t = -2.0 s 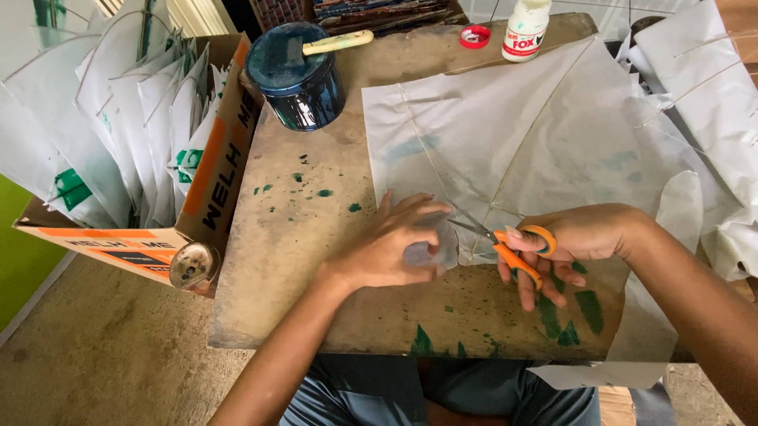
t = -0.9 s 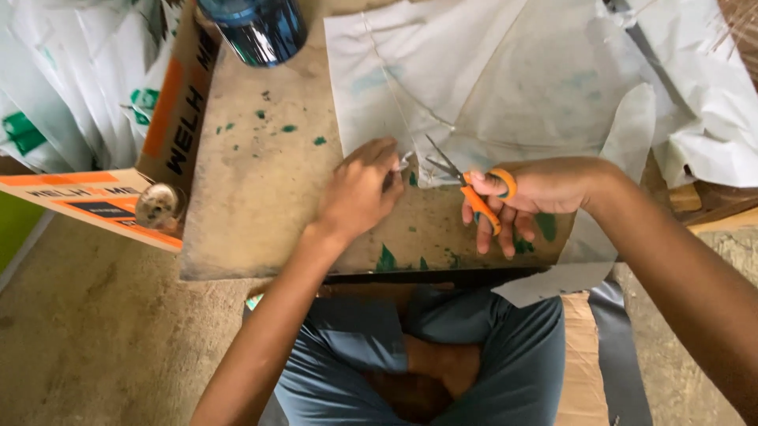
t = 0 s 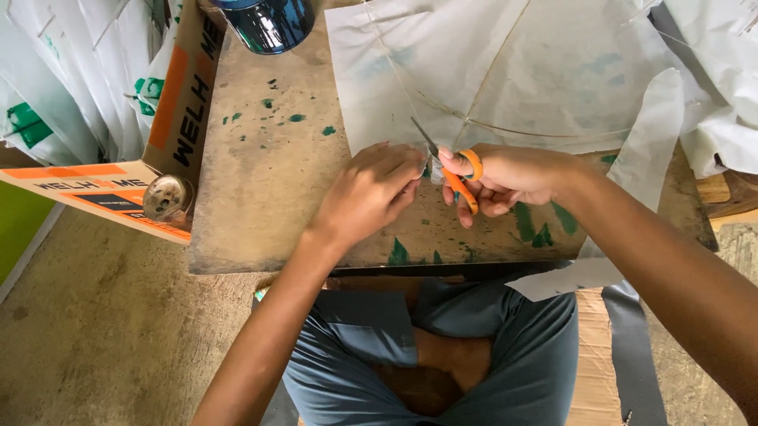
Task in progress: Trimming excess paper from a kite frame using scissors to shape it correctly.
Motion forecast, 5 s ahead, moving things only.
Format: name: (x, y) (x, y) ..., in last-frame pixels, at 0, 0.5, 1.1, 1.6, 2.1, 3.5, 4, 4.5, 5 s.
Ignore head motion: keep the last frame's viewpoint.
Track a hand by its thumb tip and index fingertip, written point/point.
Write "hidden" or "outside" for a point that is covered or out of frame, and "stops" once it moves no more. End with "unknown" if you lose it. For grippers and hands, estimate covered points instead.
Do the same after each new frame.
left hand: (416, 176)/(416, 180) (417, 182)/(419, 182) (408, 169)/(409, 163) (411, 163)/(394, 122) (416, 167)/(391, 123) (416, 172)/(384, 123) (415, 178)/(383, 128) stops
right hand: (440, 149)/(452, 198) (435, 145)/(451, 194) (431, 145)/(456, 195) (432, 156)/(456, 198) (428, 166)/(455, 205) (415, 163)/(448, 203) (410, 150)/(441, 197) (409, 145)/(439, 195) (408, 155)/(440, 198)

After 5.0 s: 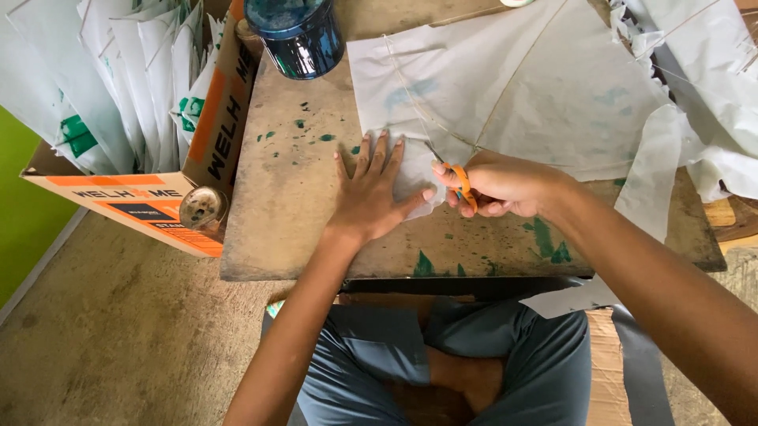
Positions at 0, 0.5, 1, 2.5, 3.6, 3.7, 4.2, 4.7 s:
orange-handled scissors: (451, 174) (451, 168) (452, 166) (451, 165) (468, 128) stops
left hand: (431, 192)/(401, 144) (433, 191)/(401, 144) (432, 192)/(400, 145) (417, 170)/(385, 143) (434, 177)/(425, 133) stops
right hand: (427, 165)/(454, 206) (428, 154)/(452, 202) (426, 151)/(453, 199) (430, 149)/(452, 198) (464, 149)/(438, 129) (458, 168)/(438, 136) stops

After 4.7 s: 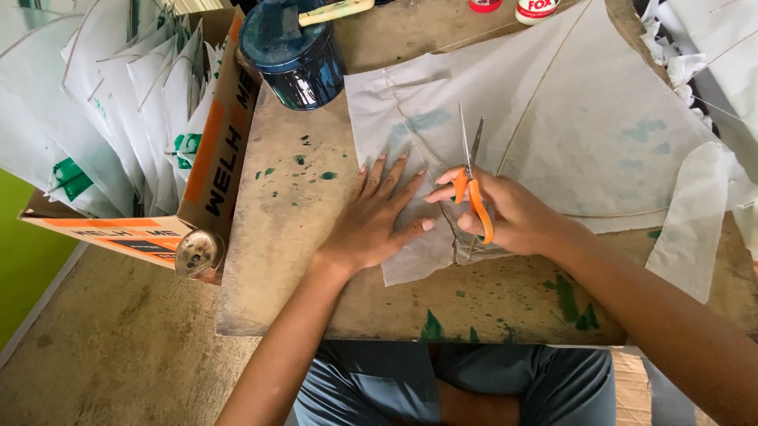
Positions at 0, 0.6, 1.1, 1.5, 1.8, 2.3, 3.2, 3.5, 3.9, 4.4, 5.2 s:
orange-handled scissors: (470, 181) (472, 178) (474, 173) (490, 171) (494, 218) (485, 220) (459, 219) (458, 216) (449, 223) stops
left hand: (430, 223)/(422, 173) (426, 224)/(414, 172) (425, 222)/(412, 173) (423, 228)/(410, 173) (428, 256)/(417, 183) (411, 224)/(427, 198) (417, 238)/(426, 209) (419, 245)/(421, 227) (406, 199)/(396, 162) (407, 201)/(392, 162) (406, 203)/(390, 164)
right hand: (456, 222)/(442, 182) (458, 219)/(444, 181) (460, 208)/(446, 178) (513, 165)/(465, 200) (499, 206)/(509, 261) (487, 201)/(497, 257) (451, 216)/(466, 256) (446, 215)/(465, 254) (431, 224)/(455, 262) (428, 231)/(451, 266) (430, 224)/(454, 261)

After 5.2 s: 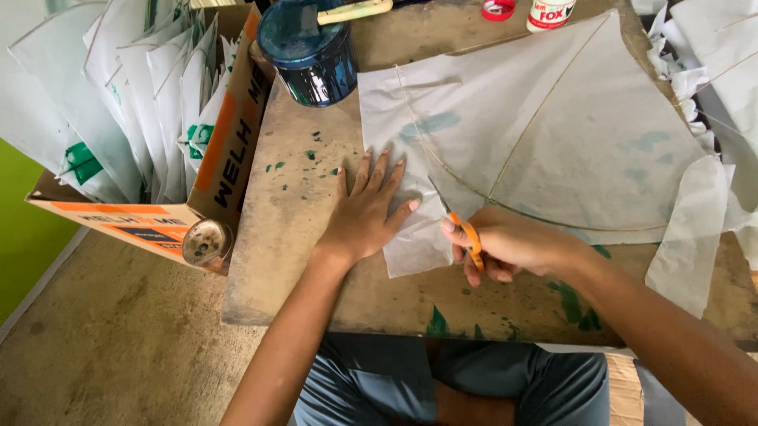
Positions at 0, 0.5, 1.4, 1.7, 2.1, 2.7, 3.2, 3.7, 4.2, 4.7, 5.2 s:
orange-handled scissors: (456, 221) (456, 221) (454, 219) (452, 218) (451, 217) (453, 215) (449, 206) stops
left hand: (416, 201)/(400, 163) (419, 200)/(403, 164) (424, 217)/(405, 169) (425, 225)/(405, 169) (427, 228)/(404, 169) (427, 230)/(404, 170) (428, 232)/(405, 171) (427, 231)/(403, 171) (427, 240)/(400, 173) stops
right hand: (440, 223)/(461, 260) (440, 223)/(458, 256) (437, 219)/(456, 256) (435, 217)/(454, 254) (436, 215)/(455, 252) (435, 214)/(459, 250) (431, 197)/(454, 242) (424, 206)/(449, 248) (428, 200)/(454, 242) (428, 189)/(451, 237) (426, 200)/(456, 238)

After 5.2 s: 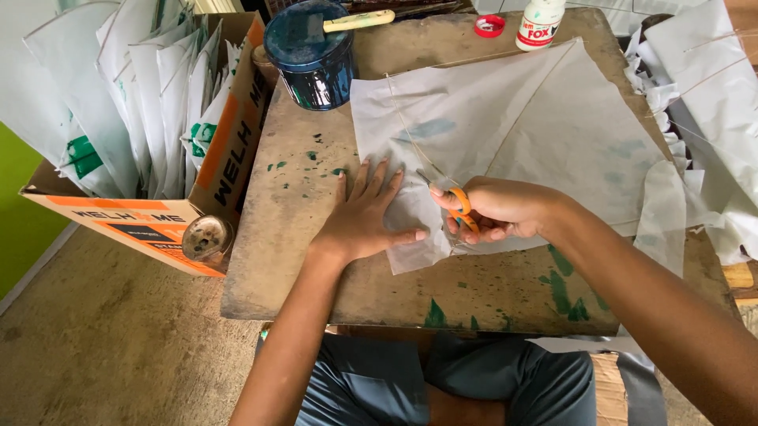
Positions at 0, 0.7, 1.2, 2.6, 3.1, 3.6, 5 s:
orange-handled scissors: (449, 200) (445, 200) (441, 198) (437, 187) (436, 187) (436, 190) (432, 180)
right hand: (427, 193)/(453, 232) (422, 195)/(450, 231) (418, 193)/(445, 229) (417, 184)/(438, 221) (415, 176)/(435, 216) (412, 184)/(439, 218) (409, 165)/(431, 205)

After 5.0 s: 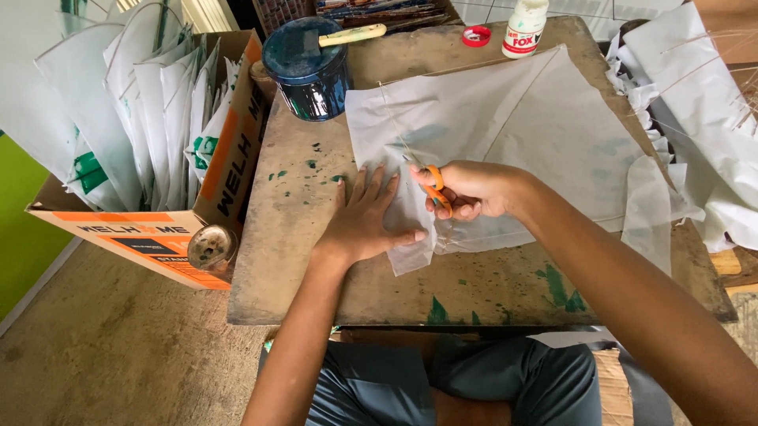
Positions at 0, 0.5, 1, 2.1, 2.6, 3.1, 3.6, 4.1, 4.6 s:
orange-handled scissors: (429, 182) (427, 184) (428, 182) (425, 174) (421, 170) stops
right hand: (406, 168)/(429, 207) (401, 176)/(427, 210) (402, 174)/(427, 207) (404, 164)/(424, 200) (401, 159)/(423, 198) stops

